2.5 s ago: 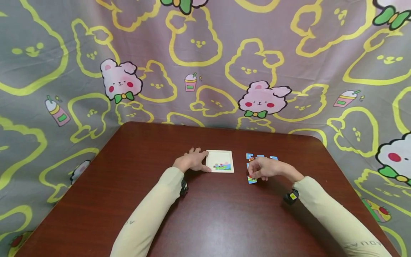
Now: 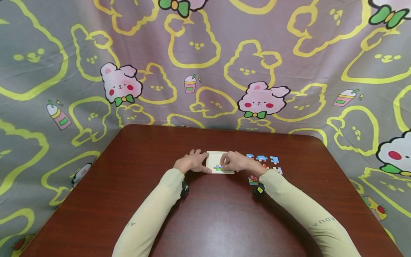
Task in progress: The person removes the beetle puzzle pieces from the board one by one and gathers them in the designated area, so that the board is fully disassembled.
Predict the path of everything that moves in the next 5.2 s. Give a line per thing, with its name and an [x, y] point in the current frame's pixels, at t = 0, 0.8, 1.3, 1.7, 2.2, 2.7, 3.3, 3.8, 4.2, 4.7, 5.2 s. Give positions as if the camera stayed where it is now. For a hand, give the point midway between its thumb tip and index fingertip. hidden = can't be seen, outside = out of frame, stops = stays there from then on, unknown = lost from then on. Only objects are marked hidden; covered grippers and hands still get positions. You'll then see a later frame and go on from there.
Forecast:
green and blue puzzle edge piece: [218, 168] [219, 168] [218, 169] [218, 169] [219, 168] [221, 166] [232, 162] [249, 170] [262, 176] [267, 183] [267, 183]
right hand: [222, 168] [221, 168] [221, 169] [220, 168] [221, 167] [224, 165] [236, 163] [252, 168] [263, 174] [268, 181] [269, 180]

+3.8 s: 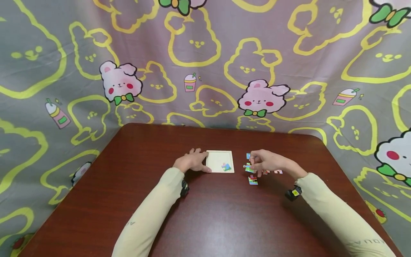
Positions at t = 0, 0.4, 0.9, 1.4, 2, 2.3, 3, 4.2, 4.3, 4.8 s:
green and blue puzzle edge piece: [249, 168] [261, 175] [267, 182] stops
right hand: [252, 167] [263, 173] [268, 180] [269, 179] [247, 167] [240, 164] [229, 164] [228, 167] [228, 167] [229, 164]

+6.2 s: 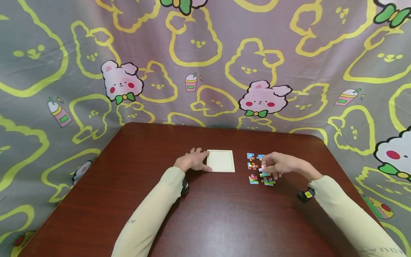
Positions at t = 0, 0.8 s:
blue and pink puzzle corner piece: [265, 173] [281, 181]
right hand: [264, 171] [283, 181]

